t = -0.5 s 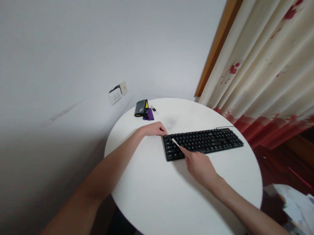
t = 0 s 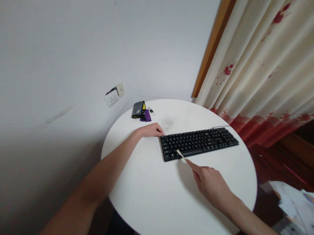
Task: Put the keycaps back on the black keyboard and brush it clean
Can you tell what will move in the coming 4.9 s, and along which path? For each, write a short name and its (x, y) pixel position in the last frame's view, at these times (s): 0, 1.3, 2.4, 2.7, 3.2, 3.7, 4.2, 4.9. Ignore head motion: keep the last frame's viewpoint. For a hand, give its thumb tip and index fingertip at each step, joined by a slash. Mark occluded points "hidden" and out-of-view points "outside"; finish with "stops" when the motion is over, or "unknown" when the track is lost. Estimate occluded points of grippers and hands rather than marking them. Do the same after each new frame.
white toothbrush: (183, 157) (176, 144) (185, 154) (188, 156) (176, 134) (180, 143) (188, 150) (190, 154)
right hand: (196, 171)/(187, 159) (184, 154)/(179, 146) (198, 167)/(190, 157) (202, 169)/(192, 158) (182, 142)/(178, 138) (187, 155)/(183, 146) (200, 162)/(192, 153) (202, 167)/(193, 156)

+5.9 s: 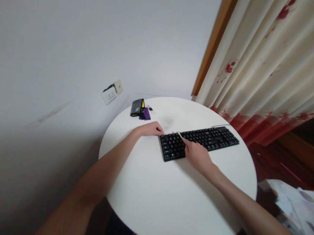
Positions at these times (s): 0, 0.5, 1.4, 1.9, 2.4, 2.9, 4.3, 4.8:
white toothbrush: (181, 136) (186, 142) (193, 152) (194, 152) (188, 141) (184, 137) (202, 155) (184, 135)
right hand: (187, 146)/(182, 139) (197, 154)/(189, 144) (207, 164)/(197, 154) (207, 165)/(198, 155) (198, 152)/(191, 143) (190, 146)/(185, 140) (217, 166)/(206, 157) (193, 142)/(186, 136)

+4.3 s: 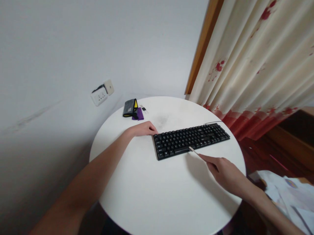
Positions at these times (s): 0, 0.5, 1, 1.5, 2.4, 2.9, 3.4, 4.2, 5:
white toothbrush: (195, 152) (177, 133) (184, 137) (191, 146) (189, 134) (185, 135) (194, 144) (204, 149) (190, 136)
right hand: (208, 162)/(198, 153) (185, 140)/(179, 134) (194, 146)/(187, 140) (204, 156)/(196, 148) (198, 143)/(191, 137) (195, 143)/(187, 137) (207, 152)/(198, 146) (217, 159)/(208, 152) (199, 143)/(192, 138)

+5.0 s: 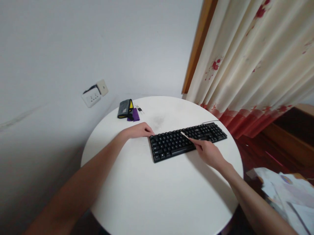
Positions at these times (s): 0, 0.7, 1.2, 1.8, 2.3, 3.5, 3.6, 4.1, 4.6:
white toothbrush: (186, 136) (197, 145) (203, 149) (185, 129) (191, 136) (205, 141) (201, 135) (190, 132) (199, 140)
right hand: (196, 144)/(189, 138) (210, 156)/(202, 148) (216, 159)/(206, 152) (193, 135)/(187, 131) (201, 145)/(194, 139) (216, 152)/(209, 145) (210, 144)/(204, 138) (199, 140)/(192, 134) (211, 149)/(203, 143)

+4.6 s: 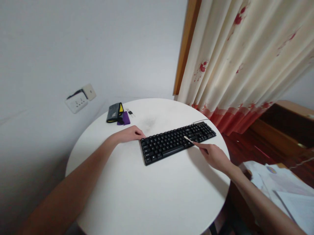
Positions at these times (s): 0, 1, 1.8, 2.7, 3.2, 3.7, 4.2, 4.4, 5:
white toothbrush: (190, 140) (192, 132) (189, 136) (200, 147) (193, 131) (188, 133) (196, 138) (200, 143) (198, 131)
right hand: (201, 148)/(194, 142) (200, 139)/(194, 135) (198, 143)/(192, 138) (211, 157)/(204, 150) (202, 138)/(196, 133) (196, 139)/(190, 134) (206, 146)/(200, 141) (210, 153)/(204, 146) (206, 139)/(201, 134)

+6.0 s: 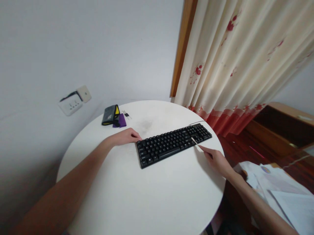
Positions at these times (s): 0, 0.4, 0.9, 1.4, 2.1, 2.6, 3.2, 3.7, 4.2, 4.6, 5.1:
white toothbrush: (196, 143) (199, 150) (195, 135) (194, 143) (207, 148) (189, 134) (200, 152) (198, 134) (195, 136) (202, 146) (209, 154)
right hand: (205, 152)/(199, 146) (208, 163)/(202, 155) (201, 142)/(196, 137) (202, 152)/(196, 146) (216, 161)/(210, 152) (194, 139)/(190, 134) (210, 164)/(204, 156) (204, 141)/(200, 136) (202, 143)/(197, 138) (211, 156)/(205, 149) (219, 165)/(212, 157)

